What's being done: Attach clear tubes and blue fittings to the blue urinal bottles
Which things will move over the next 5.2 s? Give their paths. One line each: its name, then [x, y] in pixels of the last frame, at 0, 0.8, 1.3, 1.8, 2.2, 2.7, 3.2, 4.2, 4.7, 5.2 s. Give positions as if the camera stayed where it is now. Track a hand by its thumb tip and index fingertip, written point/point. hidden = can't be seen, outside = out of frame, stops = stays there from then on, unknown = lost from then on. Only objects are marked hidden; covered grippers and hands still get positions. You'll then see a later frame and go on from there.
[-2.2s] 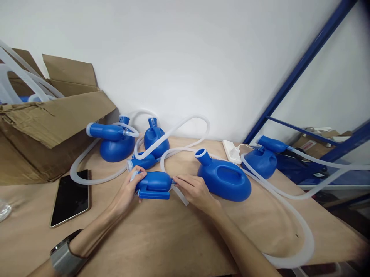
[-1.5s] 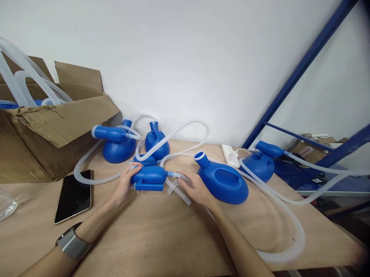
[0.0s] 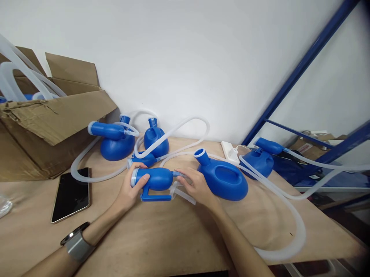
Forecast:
blue funnel fitting with handle: [155, 180] [151, 176] [150, 174] [151, 171] [151, 172] [152, 173] [152, 173] [158, 178] [155, 174] [152, 169]
clear tube with cap: [301, 227] [300, 229] [297, 228] [289, 227] [294, 230] [294, 229] [293, 228] [297, 231] [295, 228] [280, 215]
left hand: [149, 175]/[145, 170] [143, 168]/[141, 165] [141, 165]/[140, 164] [143, 164]/[142, 164] [144, 164]/[144, 165] [144, 164]/[143, 166] [145, 165]/[144, 166] [150, 174]/[147, 170] [147, 166]/[143, 167] [146, 163]/[140, 163]
right hand: [178, 177]/[173, 170] [179, 175]/[177, 169] [182, 181]/[179, 182] [177, 172]/[176, 162] [180, 171]/[171, 171] [189, 169]/[175, 177] [181, 171]/[179, 182] [178, 176]/[178, 188] [178, 170]/[174, 181] [170, 205]/[163, 196]

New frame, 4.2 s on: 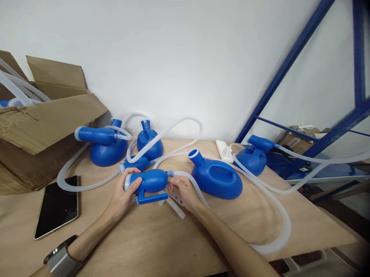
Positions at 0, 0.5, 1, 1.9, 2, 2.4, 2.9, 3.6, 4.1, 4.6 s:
blue funnel fitting with handle: [150, 182] [147, 178] [144, 173] [150, 183] stops
clear tube with cap: [287, 225] [285, 223] [271, 211] [280, 202] [282, 209] [219, 192] [214, 189] [214, 204] stops
blue urinal bottle: [219, 178] [219, 178] [219, 178] [219, 178] [219, 178] [216, 176] [212, 177] [209, 181] stops
left hand: [142, 178]/[139, 174] [138, 171]/[135, 171] [137, 167]/[132, 167] [167, 222]/[175, 190] [181, 214]/[190, 191] [172, 149]/[172, 145] [171, 141]/[170, 140] [189, 159]/[185, 159] [192, 168]/[191, 155] [193, 168]/[195, 155]
right hand: [171, 179]/[172, 190] [171, 172]/[167, 184] [164, 210]/[156, 200] [207, 180]/[193, 202] [205, 174]/[187, 187] [224, 165]/[221, 158] [222, 173]/[219, 165] [219, 175]/[216, 166] stops

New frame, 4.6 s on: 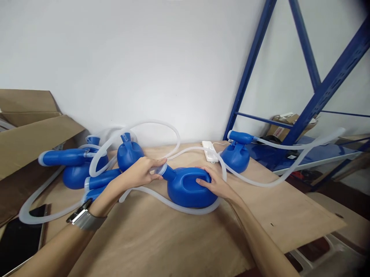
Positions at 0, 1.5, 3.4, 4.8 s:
clear tube with cap: [191, 211] [191, 217] [194, 234] [196, 234]
blue urinal bottle: [191, 187] [194, 190] [193, 200] hidden
left hand: [165, 177]/[169, 162] [173, 167]/[165, 169] [175, 172]/[173, 173] [176, 173]/[175, 169]
right hand: [195, 178]/[194, 169] [181, 178]/[185, 155] [174, 172]/[170, 171] unknown

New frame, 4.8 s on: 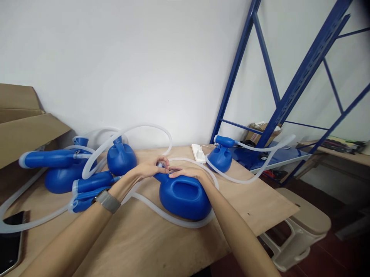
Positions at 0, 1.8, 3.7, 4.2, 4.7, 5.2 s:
clear tube with cap: [188, 224] [187, 227] [186, 235] stops
left hand: [169, 172]/[168, 168] [165, 165]/[166, 170] [171, 177]/[171, 173] [166, 177]/[164, 178] [166, 176]/[160, 178] [122, 191]/[125, 183]

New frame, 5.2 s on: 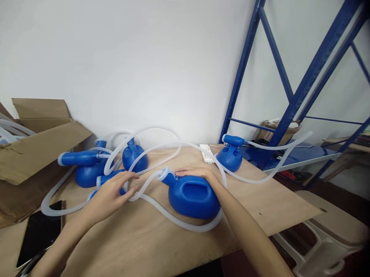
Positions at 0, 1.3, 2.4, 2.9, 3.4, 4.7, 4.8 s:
blue funnel fitting with handle: [95, 196] [128, 161] [188, 171] [184, 156] [174, 137] [171, 135] [171, 135]
clear tube with cap: [195, 228] [196, 230] [209, 241] [238, 230] [202, 188] [186, 130] [186, 130]
blue urinal bottle: hidden [196, 200] [200, 209] [187, 182] [173, 155] [165, 149] [165, 149]
blue urinal bottle: [229, 158] [229, 158] [229, 158] [229, 158] [229, 158] [232, 202] [218, 213]
blue funnel fitting with handle: [233, 140] [233, 140] [233, 140] [233, 140] [233, 140] [235, 166] [218, 172]
clear tube with cap: [290, 147] [290, 147] [290, 147] [290, 147] [290, 147] [330, 166] [312, 170]
clear lid with tab: hidden [224, 138] [224, 138] [224, 138] [224, 138] [220, 164] [203, 171]
left hand: [137, 186]/[139, 179] [124, 169]/[123, 156] [185, 196]/[193, 191] [172, 207]/[189, 201] [168, 198]/[174, 188] [169, 196]/[172, 183] [169, 195]/[171, 180]

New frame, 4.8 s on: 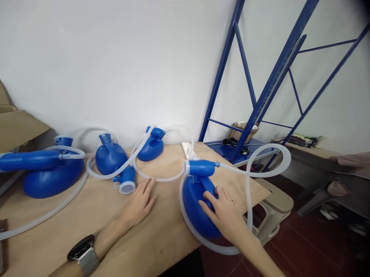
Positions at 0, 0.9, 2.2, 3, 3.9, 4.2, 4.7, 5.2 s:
blue urinal bottle: [201, 205] [161, 204] stops
blue funnel fitting with handle: [202, 168] [166, 168] [159, 169] [158, 174] [119, 162] [29, 140] [48, 136] [47, 131]
clear tube with cap: [272, 162] [251, 168] [219, 162] [212, 158] [222, 170] [187, 150] [173, 150] [180, 146]
clear lid with tab: [187, 168] hidden [109, 201] stops
white plastic ring: hidden hidden [146, 168] [136, 174] [95, 203] stops
right hand: [201, 199]/[203, 199] [155, 171]/[167, 163] [151, 173]/[160, 168] [151, 178]/[157, 170] [133, 175]/[133, 151] [123, 136]/[119, 132] [124, 145]/[122, 144] [129, 144]/[124, 134]

